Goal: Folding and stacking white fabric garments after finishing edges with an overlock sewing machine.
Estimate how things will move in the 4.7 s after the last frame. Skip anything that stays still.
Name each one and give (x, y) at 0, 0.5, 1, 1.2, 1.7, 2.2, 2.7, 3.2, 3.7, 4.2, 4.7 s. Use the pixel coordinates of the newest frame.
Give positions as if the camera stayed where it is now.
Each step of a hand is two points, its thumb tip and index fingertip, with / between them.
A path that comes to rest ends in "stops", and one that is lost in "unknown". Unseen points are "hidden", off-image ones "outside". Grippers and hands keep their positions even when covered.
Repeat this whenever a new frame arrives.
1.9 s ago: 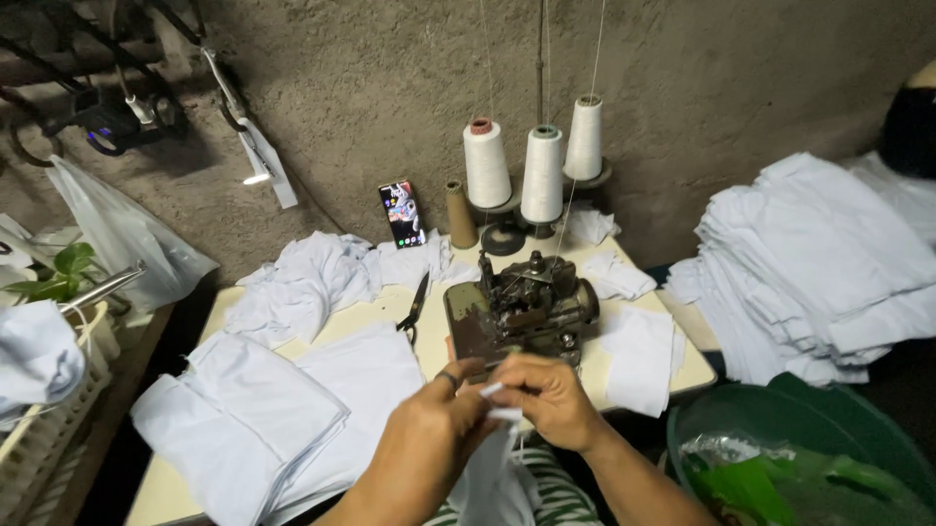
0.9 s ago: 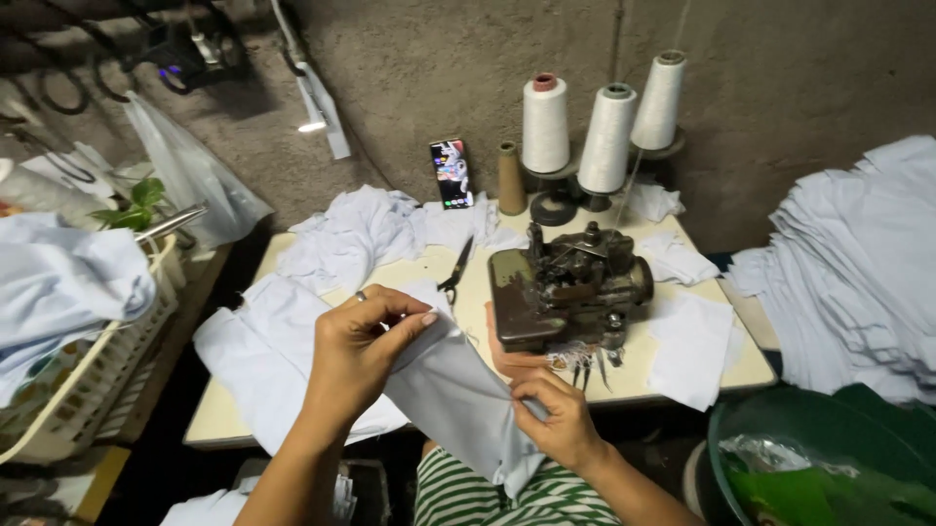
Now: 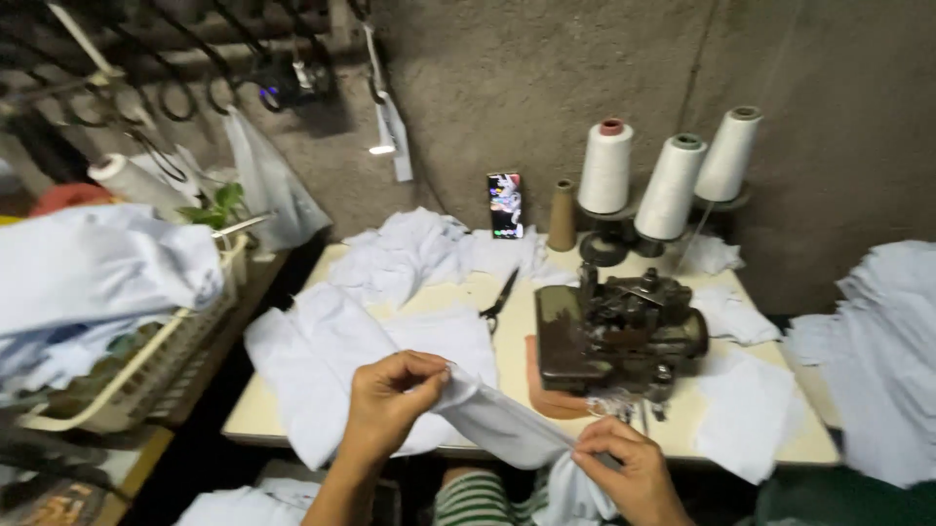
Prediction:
white cuffed garment: (512, 434) (558, 437) (583, 484) (594, 479) (586, 468) (588, 434) (589, 419) (579, 405) (585, 395) (593, 405) (604, 393)
left hand: (445, 377)/(446, 374) (564, 338)/(561, 332) (582, 385)/(589, 356) (586, 387)/(598, 356) (600, 379)/(604, 353) (609, 377)/(606, 354) (609, 377)/(608, 357) (605, 371)/(578, 304) (589, 442)/(580, 431) (584, 463)/(571, 472) (654, 506)/(660, 497)
right hand: (574, 458)/(577, 458) (578, 493)/(576, 479) outside outside (604, 512)/(602, 515) (603, 469)/(609, 484) (606, 423)/(615, 444) (609, 413)/(609, 430) (614, 468)/(600, 454) (648, 497)/(661, 515) (663, 508)/(652, 493)

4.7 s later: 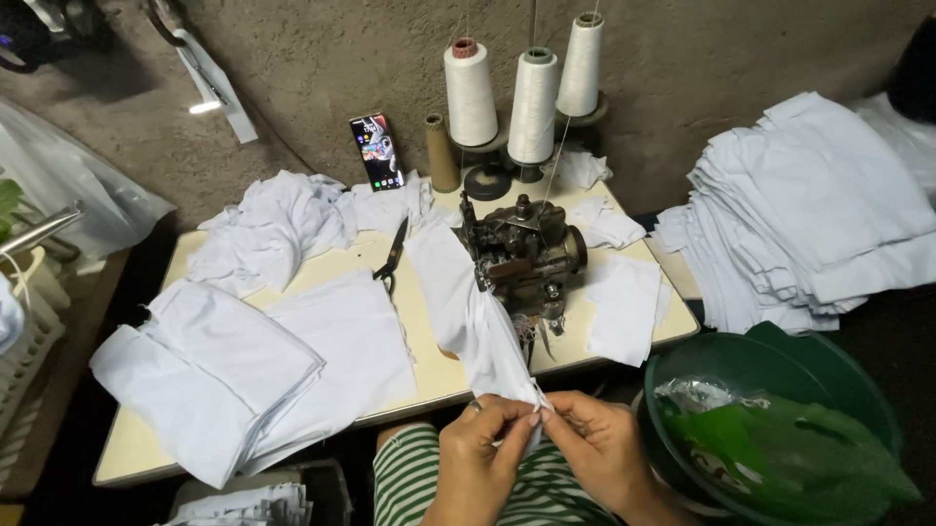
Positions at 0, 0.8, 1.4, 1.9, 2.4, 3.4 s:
white cuffed garment: (475, 324) (460, 337) (483, 329) (471, 341) (453, 305) (450, 282)
left hand: (531, 417)/(535, 408) (411, 319)/(405, 335) (488, 319)/(487, 295) (494, 324)/(489, 308) (496, 324)/(490, 309) (433, 224)/(428, 229)
right hand: (543, 414)/(533, 404) (554, 421)/(558, 396) (546, 440)/(554, 442) (512, 430)/(521, 429) (499, 393)/(500, 394) (490, 324)/(488, 309)

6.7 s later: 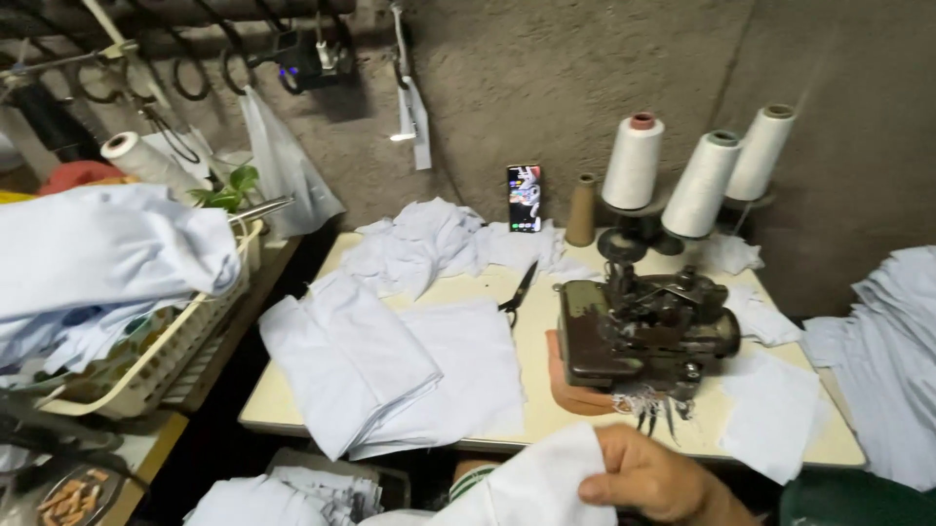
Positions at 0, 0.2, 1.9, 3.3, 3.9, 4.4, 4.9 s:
white cuffed garment: (534, 489) (459, 453) (340, 358) stops
white cuffed garment: hidden hidden (429, 231) outside (636, 444) (594, 439) (586, 432)
left hand: outside/(598, 514) (452, 431)/(467, 401) (412, 217)/(412, 207) (723, 506)/(768, 481) (683, 368)/(700, 354) (553, 335)/(556, 330) (588, 320)/(584, 317)
right hand: (581, 493)/(551, 480) (507, 388)/(500, 384) (651, 500)/(571, 437) (707, 420)/(720, 410) (631, 448)/(653, 452) (645, 456)/(641, 449) (625, 487)/(635, 478)

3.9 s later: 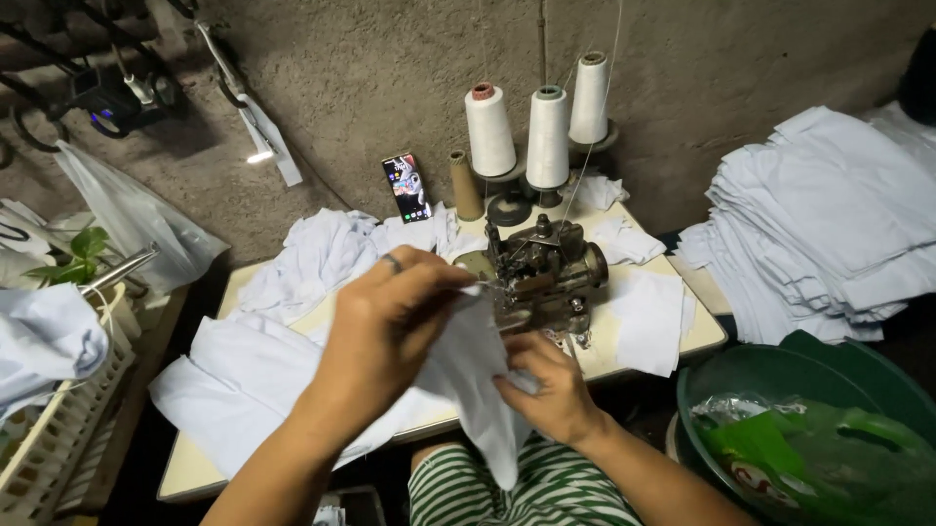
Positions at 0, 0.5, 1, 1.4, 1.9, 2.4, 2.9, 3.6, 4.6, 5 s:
white cuffed garment: (471, 373) (458, 382) (477, 380) (514, 388) (523, 401) (518, 393) (519, 394) (517, 383) (509, 356) (503, 340)
left hand: (462, 297)/(470, 282) (389, 303)/(390, 298) (448, 282)/(444, 281) (498, 308)/(496, 315) (509, 328)/(512, 296) (514, 320)/(509, 298) (504, 326)/(509, 298) (518, 307)/(512, 294) (517, 316)/(494, 276) (512, 300)/(477, 255)
right hand: (493, 379)/(509, 377) (516, 382)/(512, 377) (528, 416)/(534, 405) (533, 450)/(542, 449) (551, 433)/(554, 429) (541, 428)/(540, 428) (538, 440)/(552, 442) (539, 414)/(544, 417) (524, 349)/(526, 351) (541, 367)/(541, 371)

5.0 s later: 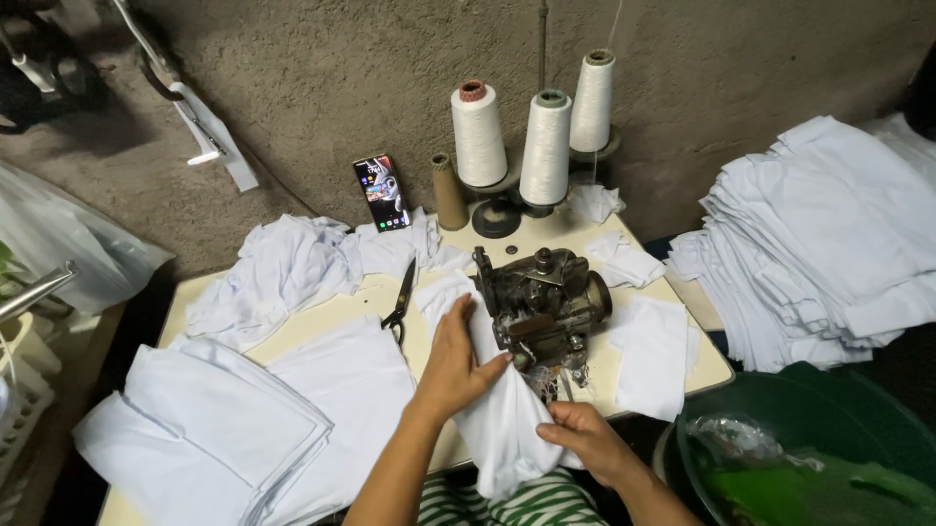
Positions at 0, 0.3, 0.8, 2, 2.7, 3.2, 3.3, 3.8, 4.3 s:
left hand: (507, 358)/(465, 299) (532, 437)/(500, 406) (495, 464)/(494, 460) (575, 520)/(586, 501) (401, 356)/(399, 375) (428, 374)/(427, 379) (438, 387)/(431, 377) (520, 398)/(510, 368) (520, 389)/(511, 366)
right hand: (538, 431)/(537, 433) (553, 455)/(537, 448) (565, 489)/(550, 475) outside/(579, 509) (570, 508)/(569, 492) (559, 516)/(558, 508) (551, 518)/(552, 513) (556, 518)/(558, 518) (533, 483)/(526, 472)

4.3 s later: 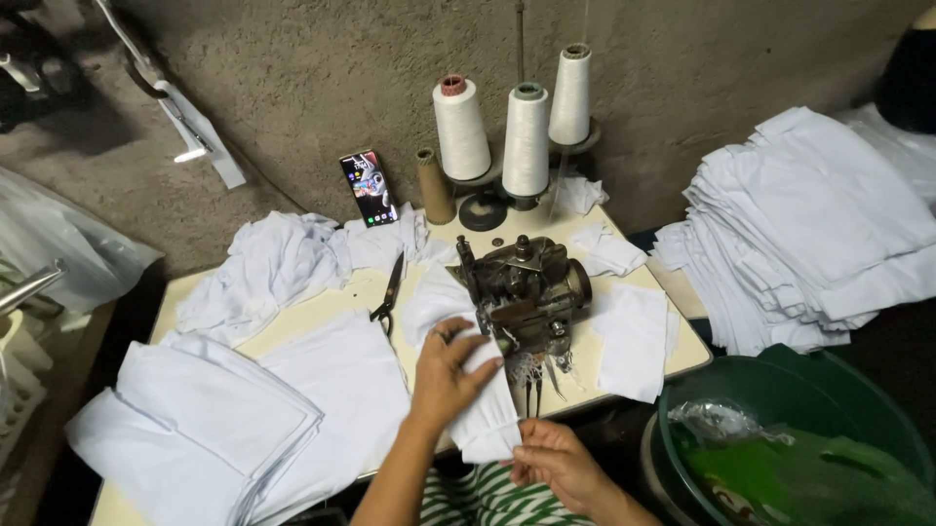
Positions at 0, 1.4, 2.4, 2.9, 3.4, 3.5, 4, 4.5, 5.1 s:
white cuffed garment: (468, 365) (441, 298) (509, 451) (479, 477) outside outside outside outside (172, 460)
left hand: (498, 360)/(490, 339) (402, 215)/(404, 216) (508, 522)/outside outside unknown
right hand: (514, 451)/(508, 442) (496, 364)/(485, 342) (518, 357)/(510, 358) (625, 427)/(628, 397) (526, 504)/(512, 488) outside (366, 501)/(366, 480) (116, 360)/(109, 328) (280, 438)/(281, 429)

